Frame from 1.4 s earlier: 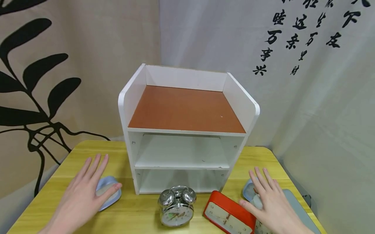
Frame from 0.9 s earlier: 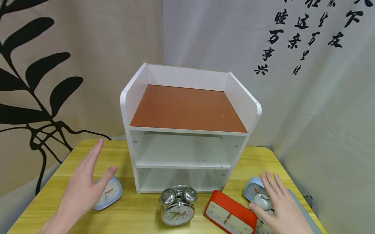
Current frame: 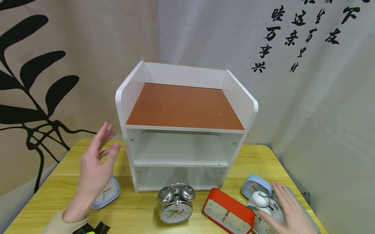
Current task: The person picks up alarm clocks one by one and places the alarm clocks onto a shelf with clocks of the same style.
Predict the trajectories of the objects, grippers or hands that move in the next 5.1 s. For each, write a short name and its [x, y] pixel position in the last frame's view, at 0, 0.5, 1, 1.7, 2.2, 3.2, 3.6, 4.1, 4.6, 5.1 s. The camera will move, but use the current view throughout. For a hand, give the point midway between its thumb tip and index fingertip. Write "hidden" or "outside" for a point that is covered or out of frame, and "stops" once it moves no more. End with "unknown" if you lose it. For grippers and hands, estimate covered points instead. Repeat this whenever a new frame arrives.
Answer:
white twin-bell alarm clock: [265, 215] [265, 215] [265, 215] [265, 215] [261, 210] [270, 197] [258, 185] [232, 171] [203, 152] [182, 122]
left hand: [111, 133] [124, 141] [129, 146] stops
right hand: [261, 195] [265, 200] [264, 200] [260, 203] [260, 202] [273, 186] [264, 178] [239, 164] [214, 142] [190, 105]

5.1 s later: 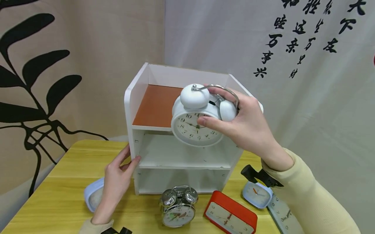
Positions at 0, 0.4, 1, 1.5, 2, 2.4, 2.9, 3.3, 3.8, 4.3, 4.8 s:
white twin-bell alarm clock: [199, 120] [185, 103] [169, 95] [166, 94] [163, 93] stops
right hand: [199, 106] [180, 86] [160, 76] [156, 76] [153, 77] [151, 77] [151, 69] [160, 51] [177, 74] [190, 130] [185, 167]

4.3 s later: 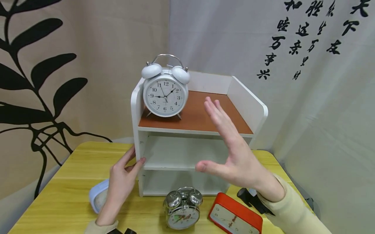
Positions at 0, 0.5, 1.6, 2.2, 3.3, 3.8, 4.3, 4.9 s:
chrome twin-bell alarm clock: [183, 210] [183, 210] [183, 210] [183, 210] [180, 209] [180, 209] [180, 208] [193, 200]
right hand: [197, 130] [191, 167] [182, 194] [180, 195] [177, 202] [177, 201] [178, 204] [190, 197]

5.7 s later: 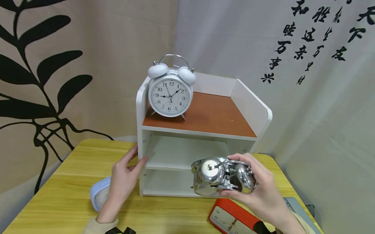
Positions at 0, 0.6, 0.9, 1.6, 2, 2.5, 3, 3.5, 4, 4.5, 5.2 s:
chrome twin-bell alarm clock: [218, 177] [237, 144] [241, 128] [241, 110] [239, 108] [239, 107] [238, 106] [238, 105] [237, 105] stops
right hand: [221, 177] [245, 141] [249, 123] [245, 100] [244, 95] [241, 94] [239, 93] [238, 92] [238, 91] [237, 89] [238, 88]

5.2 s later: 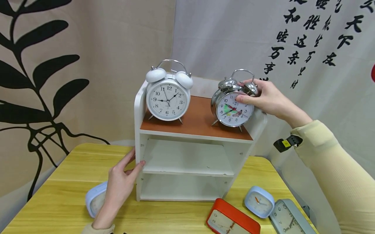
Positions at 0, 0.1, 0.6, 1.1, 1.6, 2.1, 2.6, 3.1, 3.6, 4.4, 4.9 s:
right hand: [234, 91] [234, 91] [238, 84] [246, 84] [249, 98] [248, 120] [250, 146] [245, 168] [240, 184] [230, 205] [228, 211]

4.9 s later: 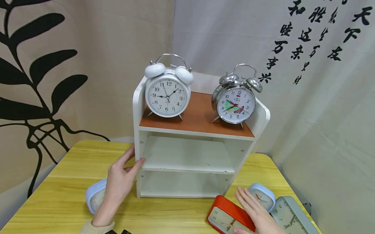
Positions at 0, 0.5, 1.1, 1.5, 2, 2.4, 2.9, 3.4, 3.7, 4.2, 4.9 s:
red rectangular alarm clock: [232, 218] [232, 218] [232, 218] [232, 218] [232, 217] [226, 219] [215, 213] [204, 206] [200, 200] [196, 195] [188, 176]
right hand: [228, 209] [230, 210] [233, 211] [233, 214] [232, 215] [226, 215] [216, 210] [207, 202] [204, 197] [202, 191] [194, 172]

